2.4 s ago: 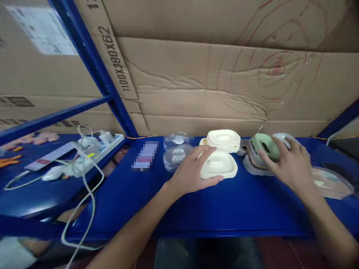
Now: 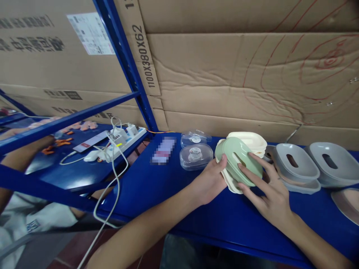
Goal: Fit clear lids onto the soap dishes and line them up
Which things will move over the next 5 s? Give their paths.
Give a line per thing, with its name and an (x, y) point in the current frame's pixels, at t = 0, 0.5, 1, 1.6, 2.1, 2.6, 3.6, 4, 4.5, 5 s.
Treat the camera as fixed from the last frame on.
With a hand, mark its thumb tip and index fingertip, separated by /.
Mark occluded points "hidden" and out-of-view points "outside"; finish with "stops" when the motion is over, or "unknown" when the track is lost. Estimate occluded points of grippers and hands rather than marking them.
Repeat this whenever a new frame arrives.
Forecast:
green slotted soap dish: (239, 161) (244, 159) (237, 162) (230, 161) (240, 167) (236, 176) (241, 180) (238, 179) (239, 180) (239, 173)
cream soap dish base: (229, 173) (227, 167) (223, 162) (230, 161) (239, 165) (236, 176) (239, 180) (237, 179) hidden hidden
clear lid with sticker: (196, 155) (196, 155) (196, 155) (196, 155) (196, 155) (199, 156) (239, 177) (238, 176) (239, 176) (242, 171)
left hand: (228, 152)/(245, 151) (214, 143)/(238, 141) (215, 144)/(240, 144) (226, 155)/(223, 143) (234, 165)/(229, 157) (207, 160)/(208, 139) (242, 202)/(250, 171) (240, 199)/(248, 169) (245, 198)/(246, 161) (235, 163)/(231, 155)
right hand: (241, 182)/(241, 166) (245, 180)/(246, 165) (236, 184)/(235, 167) (243, 182)/(261, 154) (252, 166)/(247, 160) (244, 170)/(237, 162) (257, 158)/(238, 162) (251, 159)/(234, 160) (247, 165)/(236, 160) (252, 169)/(241, 159)

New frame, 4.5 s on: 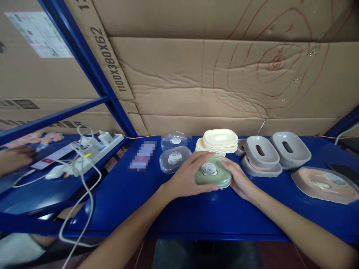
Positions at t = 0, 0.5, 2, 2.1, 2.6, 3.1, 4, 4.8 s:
green slotted soap dish: (213, 174) (213, 168) (216, 183) (214, 184) (212, 182) (215, 182) (216, 163) (211, 155)
clear lid with sticker: (211, 170) (213, 166) (215, 179) (214, 179) (212, 177) (215, 177) (215, 159) (211, 151)
left hand: (218, 190)/(218, 156) (207, 159)/(206, 152) (213, 202)/(214, 168) (211, 200)/(211, 170) (208, 194)/(209, 171) (210, 196)/(212, 172) (214, 173)/(212, 159) (211, 168)/(208, 144)
right hand: (219, 160)/(211, 156) (223, 162)/(216, 154) (229, 188)/(228, 169) (225, 192)/(223, 173) (222, 191)/(221, 169) (225, 192)/(225, 170) (219, 172)/(221, 158) (219, 163)/(222, 145)

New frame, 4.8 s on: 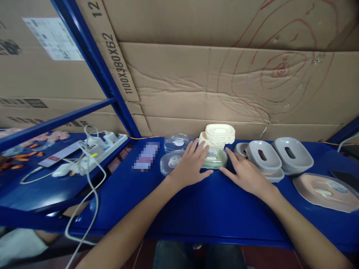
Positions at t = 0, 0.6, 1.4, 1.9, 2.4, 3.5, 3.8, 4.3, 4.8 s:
gray slotted soap dish: (264, 155) (259, 152) (256, 152) (259, 146) (274, 134) (277, 128) (270, 129) (266, 131) (240, 152)
cream soap dish base: (220, 131) (220, 131) (220, 131) (220, 131) (220, 131) (222, 132) (222, 131) (222, 129) (213, 150)
pink slotted soap dish: hidden hidden hidden hidden (256, 149) (265, 159) stops
left hand: (213, 171)/(211, 148) (176, 173)/(177, 150) (184, 170)/(183, 143) (255, 167)/(256, 154) (262, 148)/(257, 153) (217, 139)/(215, 127) (219, 139)/(217, 123) (221, 135)/(218, 122) (219, 159)/(213, 135)
right hand: (221, 167)/(224, 149) (249, 159)/(253, 150) (251, 157)/(254, 148) (253, 149)/(255, 144) (277, 133)/(267, 132) (278, 133)/(273, 128) (271, 136)/(267, 131) (266, 138)/(263, 133) (241, 165)/(239, 146)

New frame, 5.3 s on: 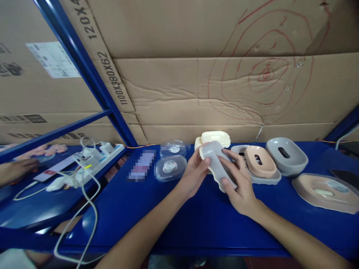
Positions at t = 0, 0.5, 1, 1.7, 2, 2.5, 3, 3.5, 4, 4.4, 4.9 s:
gray slotted soap dish: (219, 164) (206, 170) (207, 164) (214, 170) (209, 182) (210, 185) (207, 183) stops
cream soap dish base: (207, 163) (207, 164) (208, 165) (214, 169) (209, 181) (209, 183) (207, 182) stops
clear lid with sticker: (171, 167) (171, 167) (171, 167) (175, 166) (175, 162) (197, 169) (178, 159) (177, 157) (180, 160) (179, 161) (178, 162)
left hand: (208, 156)/(211, 144) (207, 156)/(202, 149) (202, 153)/(199, 143) (180, 177)/(183, 155) (179, 172)/(179, 152) (204, 186)/(206, 154) (183, 169)/(181, 146) (185, 166)/(180, 149) (184, 170)/(182, 149) (185, 173)/(180, 148) (183, 175)/(180, 149)
right hand: (221, 177)/(218, 156) (204, 195)/(202, 164) (215, 169)/(207, 161) (222, 159)/(219, 166) (215, 167)/(214, 171) (211, 169)/(209, 174) stops

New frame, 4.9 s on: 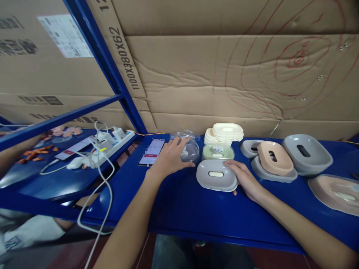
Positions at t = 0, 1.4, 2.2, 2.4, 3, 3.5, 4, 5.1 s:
gray slotted soap dish: (217, 176) (224, 176) (225, 183) (224, 181) (224, 182) (223, 176) (223, 176) (220, 177)
clear lid with sticker: (187, 152) (222, 171) (223, 179) (223, 177) (223, 177) (222, 170) (223, 170) (220, 171)
left hand: (192, 165)/(190, 139) (223, 197)/(232, 160) (224, 199)/(228, 166) (223, 197)/(227, 163) (223, 201)/(229, 165) (221, 191)/(220, 169) (221, 189)/(222, 170) (199, 149)/(199, 145)
right hand: (222, 161)/(219, 165) (227, 155)/(216, 165) (221, 174)/(218, 170) (220, 171)/(219, 171) (226, 200)/(223, 168) (230, 189)/(233, 172) (228, 184)/(231, 168) (235, 137)/(233, 136)

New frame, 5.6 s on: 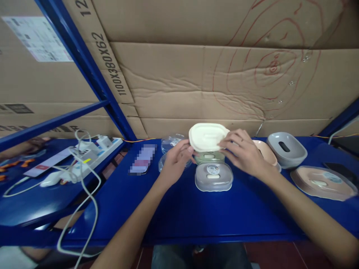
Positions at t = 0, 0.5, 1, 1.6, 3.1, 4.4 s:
pink slotted soap dish: (266, 153) (255, 150) (256, 149) (266, 138) (205, 159) (215, 154)
cream soap dish base: (209, 137) (190, 144) (191, 146) (197, 151) (205, 158) (215, 154)
clear lid with sticker: (167, 161) (167, 161) (167, 161) (167, 161) (167, 161) (188, 148)
left hand: (193, 146)/(197, 143) (188, 144)/(191, 137) (184, 141)/(192, 138) (182, 140)/(195, 141) (200, 155)/(200, 149) (200, 161)/(194, 131)
right hand: (223, 150)/(217, 148) (244, 147)/(247, 145) (260, 154)/(260, 156) (291, 135)/(279, 133) (215, 154)/(215, 147) (228, 138)/(222, 148)

